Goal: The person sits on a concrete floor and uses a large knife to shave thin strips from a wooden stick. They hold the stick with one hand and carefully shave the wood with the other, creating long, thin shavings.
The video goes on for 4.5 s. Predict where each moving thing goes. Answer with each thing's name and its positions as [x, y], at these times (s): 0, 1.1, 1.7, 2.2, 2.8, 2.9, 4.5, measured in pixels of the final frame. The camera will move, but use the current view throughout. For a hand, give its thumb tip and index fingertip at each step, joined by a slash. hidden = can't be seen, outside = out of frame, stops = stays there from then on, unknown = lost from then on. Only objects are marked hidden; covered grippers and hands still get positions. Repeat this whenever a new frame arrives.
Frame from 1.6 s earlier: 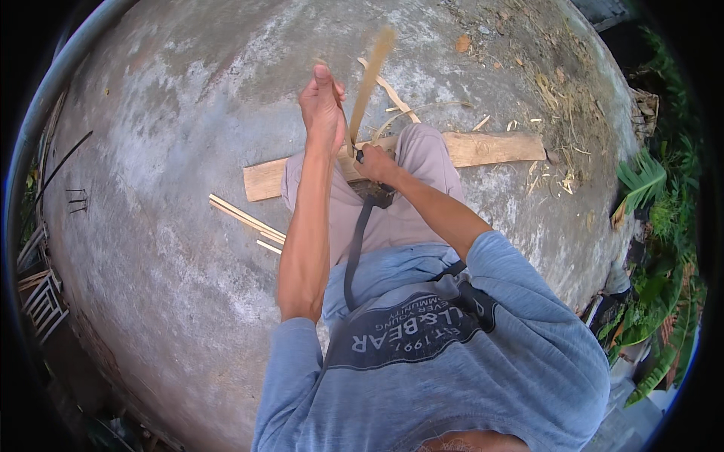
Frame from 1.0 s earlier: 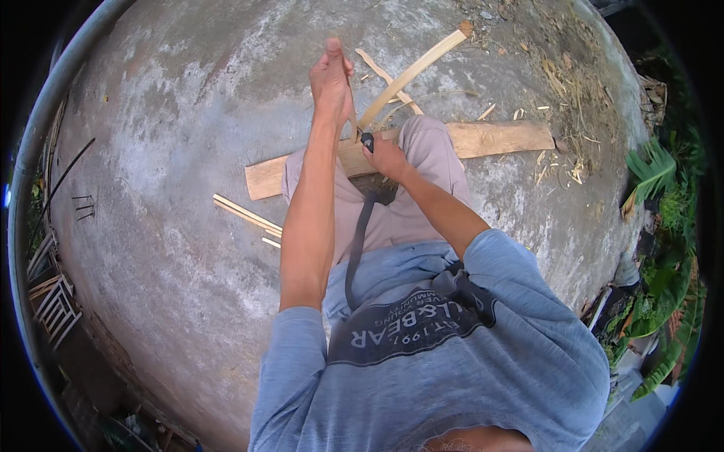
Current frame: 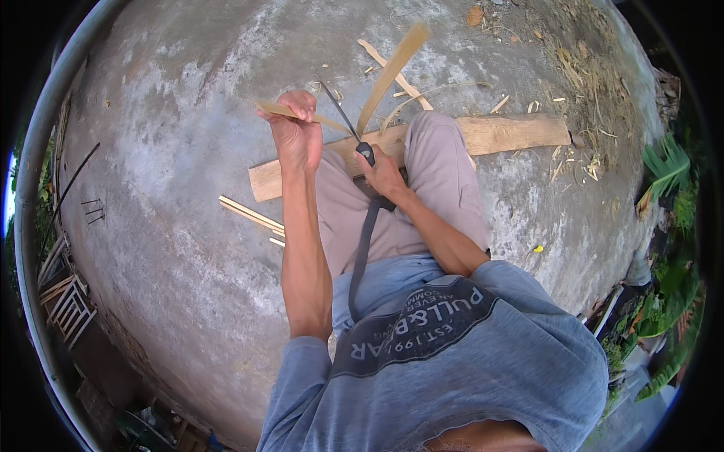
large knife with black handle: [351, 128] [359, 137] [363, 141] [388, 87] [441, 62] [450, 56] [419, 87]
long flat wooden stick: [313, 118] [300, 140] [311, 125] [351, 99] [388, 67] [384, 64] [374, 181]
thin pale wood strip: [388, 75] [397, 58] stops
left hand: [248, 120]/[298, 123] [220, 155]/[264, 150] [245, 121]/[283, 125] [342, 92]/[345, 83] [390, 156]/[400, 153] [386, 152]/[398, 151] [347, 208]/[351, 217]
right hand: [356, 156]/[368, 156] [359, 160]/[373, 161] [363, 161]/[374, 168] [359, 139]/[373, 127] [417, 70]/[412, 82] [424, 71]/[423, 79] [439, 117]/[450, 95]

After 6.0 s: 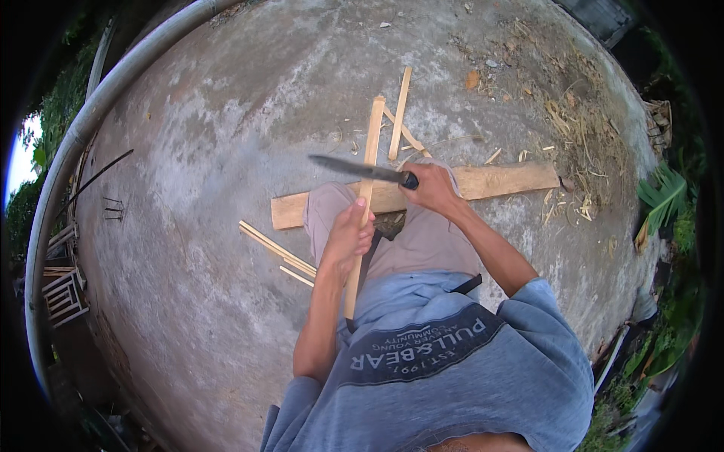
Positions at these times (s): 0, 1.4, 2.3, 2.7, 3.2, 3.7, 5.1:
large knife with black handle: [373, 173] [433, 157] [407, 156] [398, 153] [396, 153] [397, 155] [410, 154]
long flat wooden stick: [365, 198] [376, 181] [384, 161] [388, 163] [388, 164] [389, 164] [398, 154]
left hand: [360, 198]/[369, 219] [357, 177]/[367, 174] [366, 141]/[382, 162] [373, 137]/[385, 160] [374, 135]/[387, 158] [372, 136]/[392, 152] [386, 138]/[402, 158]
right hand: [408, 177]/[412, 169] [417, 189]/[421, 192] [408, 172]/[394, 158] [410, 160]/[389, 174] [409, 156]/[396, 187] [405, 158]/[395, 183] [422, 158]/[401, 149]

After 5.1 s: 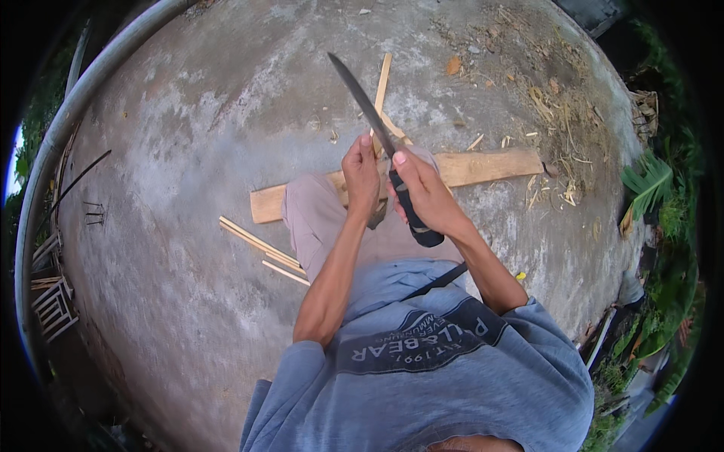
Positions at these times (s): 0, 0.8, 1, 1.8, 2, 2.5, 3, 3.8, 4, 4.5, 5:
large knife with black handle: [389, 150] [392, 155] [388, 156] [383, 162] [392, 155] [387, 158] [379, 169] [384, 157] [376, 162] [374, 133] [357, 139]
long flat wooden stick: [377, 150] [376, 158] [373, 159] [367, 172] [372, 164] [369, 171] [366, 182] [361, 167] [360, 171] [365, 161] [364, 162]
left hand: [364, 134]/[380, 154] [371, 157]/[372, 169] [370, 159]/[373, 172] [356, 159]/[365, 158] [355, 158]/[370, 153] [301, 160]/[319, 158] [314, 147]/[338, 173] [291, 162]/[319, 187] [322, 150]/[344, 179] [328, 121]/[366, 152] [348, 117]/[355, 155]
right hand: [402, 155]/[379, 146] [403, 163]/[379, 157] [402, 162]/[378, 162] [399, 170]/[376, 162] [403, 162]/[380, 156] [400, 167]/[379, 155] [385, 176]/[368, 166] [398, 173]/[377, 156] [388, 174]/[371, 160] [377, 155]/[374, 128] [368, 161]/[365, 126]

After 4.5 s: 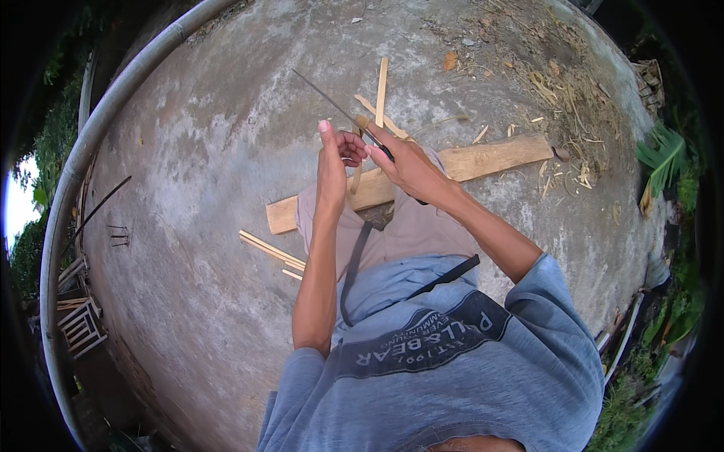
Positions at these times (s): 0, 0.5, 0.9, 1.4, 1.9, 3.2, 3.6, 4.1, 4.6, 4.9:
large knife with black handle: [364, 131] [350, 139] [348, 132] [350, 135] [381, 124] [357, 166] [351, 168] [354, 170] [351, 179] [350, 185]
long flat wooden stick: [359, 158] [359, 159] [357, 152] [354, 152] [347, 155] [319, 148] [312, 151] [324, 157] [303, 191] [298, 197]
thin pale wood strip: hidden hidden hidden hidden [373, 125] [361, 124] [356, 123] [347, 123] [361, 122] [370, 124]
left hand: [318, 125]/[361, 150] [337, 119]/[351, 154] [334, 115]/[346, 147] [335, 123]/[346, 150] [317, 160]/[330, 178] [287, 135]/[303, 161] [272, 138]/[296, 155] [323, 141]/[334, 156] [300, 171]/[320, 184] [298, 178]/[317, 191]
right hand: [369, 152]/[365, 126] [363, 158]/[357, 125] [359, 159]/[357, 125] [369, 156]/[364, 121] [376, 143]/[370, 128] [363, 181]/[371, 174] [359, 185]/[366, 177] [365, 187]/[370, 179] [369, 194]/[374, 189] [368, 203]/[373, 196]

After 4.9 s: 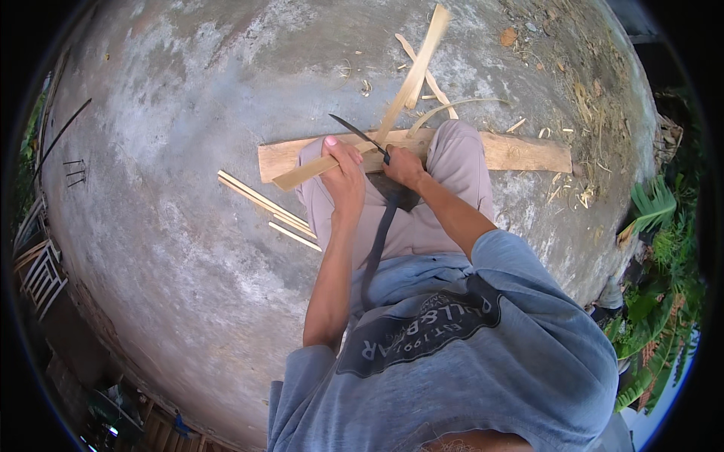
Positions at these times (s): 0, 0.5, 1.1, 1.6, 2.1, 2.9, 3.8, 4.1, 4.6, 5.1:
large knife with black handle: [370, 140] [360, 137] [361, 141] [347, 137] [350, 136] [369, 146] [379, 170] [379, 170] [360, 146] [367, 139]
long flat wooden stick: [325, 163] [312, 156] [322, 153] [319, 157] [329, 154] [289, 135] [318, 176] [345, 163] [281, 163] [313, 177]
thin pale wood strip: [412, 77] [377, 76] [393, 94] [365, 115] [378, 115] [442, 115] stops
left hand: [331, 139]/[350, 158] [303, 136]/[322, 146] [323, 131]/[337, 147] [322, 131]/[336, 147] [332, 129]/[343, 145] [272, 116]/[291, 119] [285, 118]/[295, 127] [288, 137]/[307, 135] [286, 177]/[297, 182] [316, 197]/[325, 196]
right hand: [383, 164]/[389, 156] [370, 162]/[383, 159] [366, 161]/[379, 159] [364, 166]/[376, 163] [364, 166]/[376, 167] [373, 164]/[388, 156] [366, 233]/[366, 237] [376, 201]/[373, 221] [364, 174]/[377, 174] [364, 166]/[382, 161]

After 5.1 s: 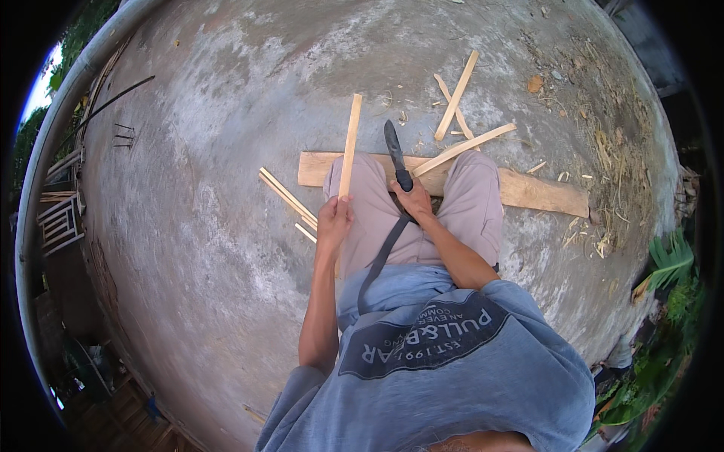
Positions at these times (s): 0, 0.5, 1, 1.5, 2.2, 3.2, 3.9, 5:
large knife with black handle: [398, 160] [395, 172] [393, 184] [469, 111] [399, 160] [420, 173] [400, 160] [440, 142]
long flat wooden stick: [345, 181] [372, 173] [382, 179] [381, 191] [384, 194] [348, 126] [387, 178] [411, 206]
left hand: [345, 198]/[353, 200] [369, 190]/[372, 191] [372, 202]/[373, 204] [368, 220]/[372, 218] [375, 225]/[376, 201] [384, 169]/[385, 160] [385, 188]/[391, 204] [397, 230]/[398, 244]
right hand: [392, 185]/[409, 185] [421, 199]/[430, 189] [425, 207]/[429, 193] [466, 142]/[475, 140] [431, 188]/[436, 179] [400, 182]/[399, 187] [429, 186]/[433, 176] [466, 160]/[473, 153]

